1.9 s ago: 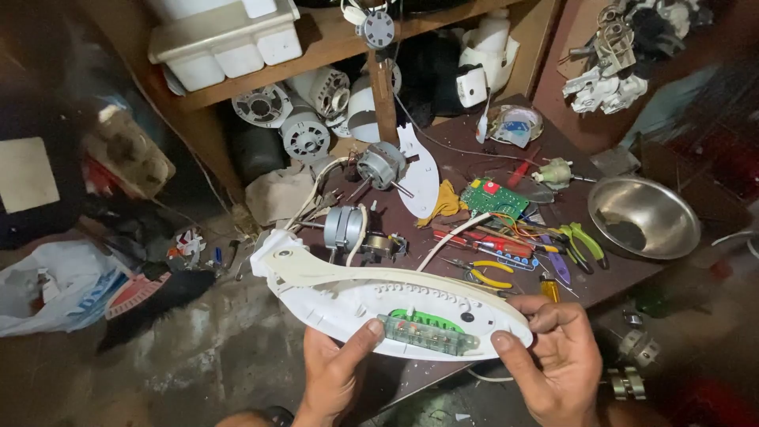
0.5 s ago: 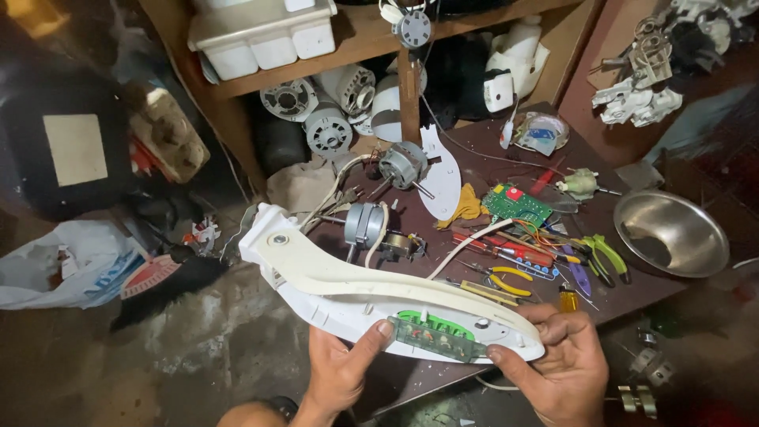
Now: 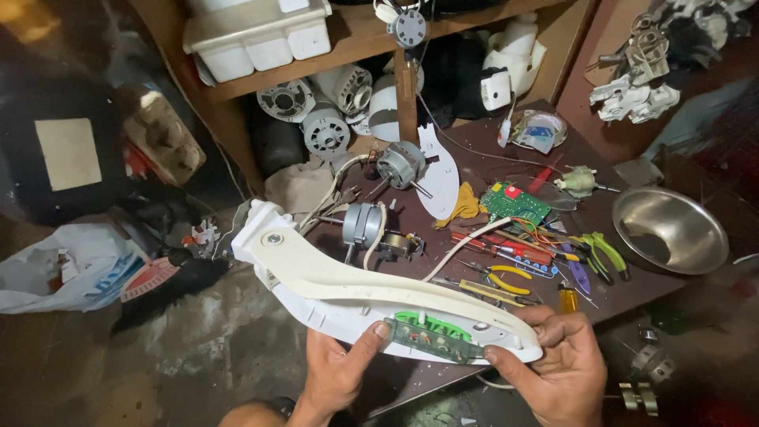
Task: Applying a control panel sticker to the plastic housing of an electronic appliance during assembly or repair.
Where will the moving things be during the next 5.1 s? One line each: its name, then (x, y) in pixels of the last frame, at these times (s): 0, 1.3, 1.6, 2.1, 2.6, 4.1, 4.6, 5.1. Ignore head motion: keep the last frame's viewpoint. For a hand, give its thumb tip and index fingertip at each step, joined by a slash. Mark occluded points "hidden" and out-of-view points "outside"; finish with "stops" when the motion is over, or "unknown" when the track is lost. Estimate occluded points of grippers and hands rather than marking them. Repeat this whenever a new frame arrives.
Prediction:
white plastic fan housing: (368, 299) (376, 302) (381, 304) (400, 304) (399, 307) (395, 306) (404, 300) (400, 297)
green button assembly: (432, 334) (438, 336) (439, 337) (448, 334) (446, 341) (448, 343) (448, 331) (448, 334)
left hand: (383, 326)/(380, 294) (390, 324)/(386, 289) (391, 324)/(394, 302) (396, 323)/(389, 288) (393, 328)/(384, 283) (396, 327)/(392, 292) (402, 318)/(398, 291) (413, 313)/(407, 293)
right hand: (494, 358)/(542, 343) (494, 357)/(503, 325) (495, 360)/(503, 328) (505, 355)/(514, 323) (504, 361)/(512, 331) (505, 368)/(516, 340) (498, 354)/(510, 283) (465, 356)/(470, 333)

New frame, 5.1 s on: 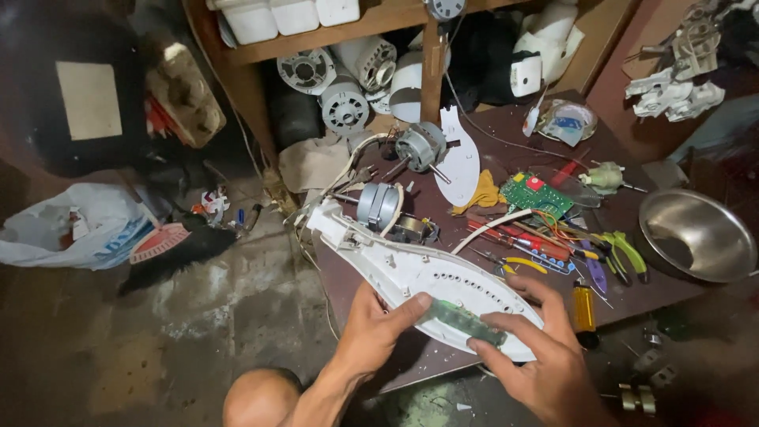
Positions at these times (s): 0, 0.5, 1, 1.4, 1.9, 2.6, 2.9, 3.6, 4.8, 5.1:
white plastic fan housing: (415, 280) (396, 277) (394, 282) (378, 279) (395, 273) (396, 274) (393, 271) (388, 274) (381, 271) (383, 271)
green button assembly: (461, 321) (457, 340) (467, 308) (464, 318) (455, 319) (448, 323) (449, 324) (450, 326) (437, 327) (439, 330)
left hand: (428, 297)/(422, 277) (422, 319)/(412, 270) (405, 291)/(438, 276) (350, 316)/(420, 278) (424, 337)/(451, 270) (411, 349)/(447, 265) (418, 346)/(449, 265) (438, 319)/(414, 284) (425, 315)/(399, 276) (429, 319)/(401, 276)
right hand: (477, 344)/(484, 322) (466, 383)/(491, 301) (489, 351)/(478, 331) (461, 345)/(465, 332) (456, 348)/(461, 343) (459, 345)/(477, 323) (449, 350)/(453, 325) (451, 354)/(468, 321) (451, 370)/(457, 327) (449, 374)/(459, 338)

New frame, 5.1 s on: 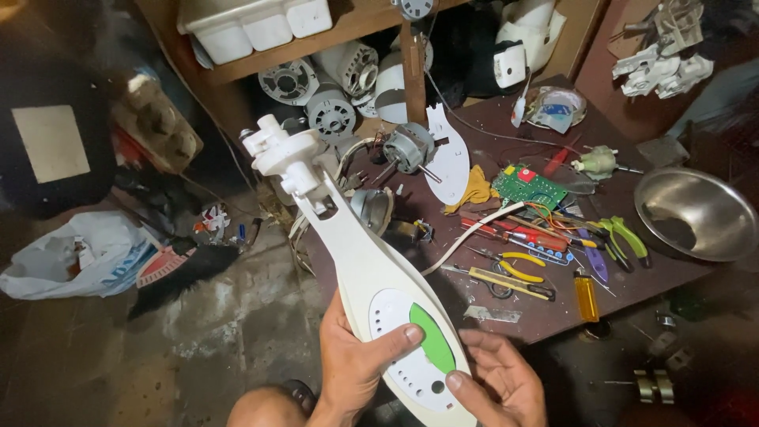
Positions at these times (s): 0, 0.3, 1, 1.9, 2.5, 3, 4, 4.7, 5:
left hand: (419, 329)/(389, 287) (419, 329)/(390, 288) (413, 332)/(383, 287) (405, 326)/(388, 288) (403, 329)/(388, 289) stops
right hand: (448, 382)/(456, 343) (448, 382)/(457, 343) (444, 387)/(453, 349) (447, 386)/(455, 352) (446, 386)/(454, 358) (449, 388)/(460, 356) (447, 391)/(458, 357) (446, 390)/(457, 359) (445, 392)/(458, 365)

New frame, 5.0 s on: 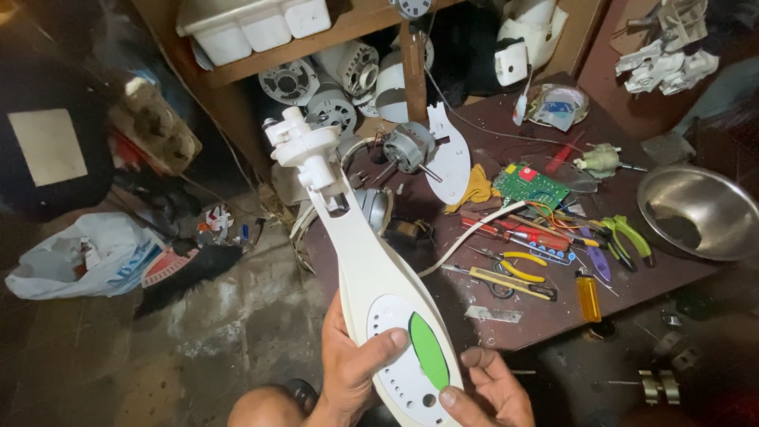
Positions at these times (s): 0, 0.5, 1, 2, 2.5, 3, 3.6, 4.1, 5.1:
white plastic fan housing: (374, 286) (376, 286) (390, 278) (366, 267) (335, 293) (306, 317) (361, 299) (385, 294) (414, 296)
green button assembly: (428, 350) (435, 350) (514, 321) (407, 346) stops
blue and teal sticker: (559, 108) (559, 108) (559, 108) (559, 108) (573, 137) (552, 153) (413, 315) (427, 319) (474, 275)
gray control panel sticker: (556, 117) (556, 117) (556, 117) (556, 117) (569, 146) (548, 165) (411, 295) (429, 302) (467, 288)
left hand: (402, 334)/(386, 291) (405, 336)/(386, 293) (402, 313)/(394, 281) (376, 293)/(375, 283) unknown
right hand: (446, 393)/(458, 365) (446, 390)/(455, 354) (496, 309)/(467, 302) (573, 201)/(566, 206) (581, 136)/(606, 147) (567, 157)/(583, 149) (432, 322)/(436, 299) (453, 318)/(455, 314) (492, 288)/(497, 285)

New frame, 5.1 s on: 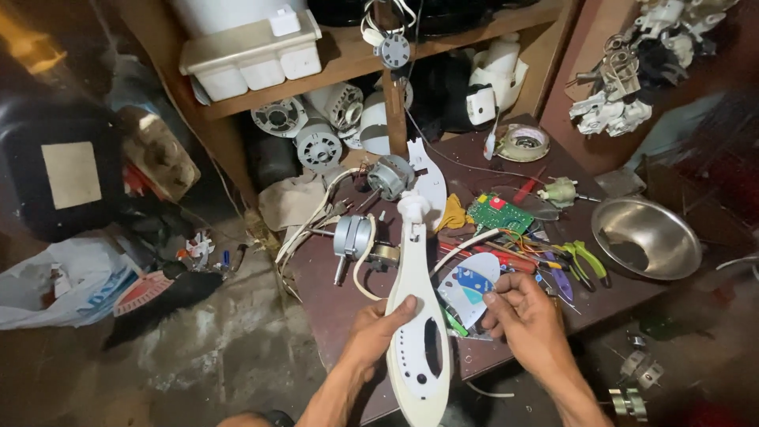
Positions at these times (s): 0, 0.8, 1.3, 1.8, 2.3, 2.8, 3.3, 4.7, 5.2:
white plastic fan housing: (416, 306) (417, 306) (417, 306) (417, 306) (419, 310) (434, 305) (377, 281) (373, 284) (380, 288)
blue and teal sticker: (472, 285) (428, 326) (423, 324) (449, 314) (445, 319) (486, 319) (437, 342) (437, 347) (424, 363)
gray control panel sticker: (466, 297) (429, 317) (426, 308) (391, 289) (403, 285) (410, 278) (346, 270) (343, 277) (351, 274)
left hand: (417, 302)/(418, 314) (402, 321)/(410, 329) (401, 322)/(406, 330) (370, 301)/(384, 307) (387, 305)/(400, 305) (395, 303)/(407, 303) (334, 295)/(354, 301) (331, 300)/(350, 306) (339, 300)/(355, 302)
right hand: (487, 298)/(491, 296) (449, 333)/(452, 330) (448, 329)/(452, 329) (469, 318)/(470, 291) (464, 323)/(452, 303) (505, 318)/(501, 312) (460, 352)/(453, 301) (454, 355)/(452, 330) (449, 365)/(444, 347)

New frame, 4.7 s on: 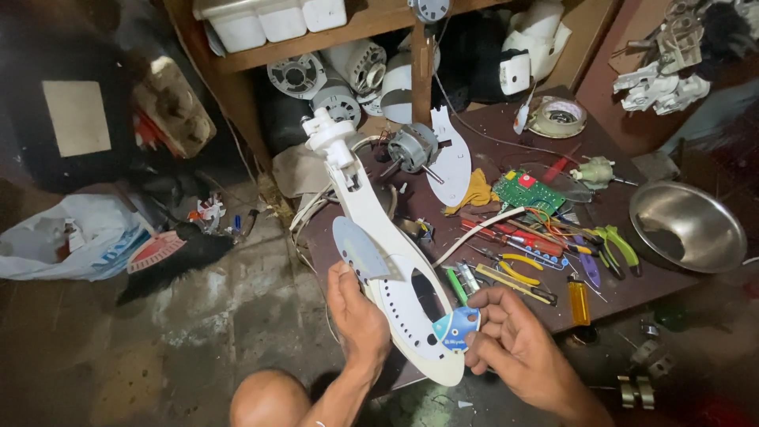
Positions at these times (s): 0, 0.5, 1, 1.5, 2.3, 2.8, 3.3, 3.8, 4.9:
white plastic fan housing: (391, 259) (397, 263) (405, 266) stops
blue and teal sticker: (457, 329) (446, 345) (440, 358) stops
gray control panel sticker: (359, 249) (367, 246) (377, 251) (379, 252) (379, 254) (379, 255) (378, 255) (380, 256) (373, 257)
left hand: (344, 272)/(364, 279) (352, 272)/(368, 275) (362, 272)/(376, 275) (362, 273)/(377, 276) (359, 272)/(376, 278) (358, 274)/(376, 280) (359, 274)/(377, 280) (359, 273)/(376, 278) (353, 276)/(375, 286)
right hand: (470, 336)/(469, 310) (465, 346)/(461, 328) (457, 358)/(454, 342) (456, 354)/(453, 342) (456, 354)/(453, 342) (455, 354)/(450, 341) (453, 355)/(450, 342) (451, 354)/(448, 345) (453, 340)/(452, 328)

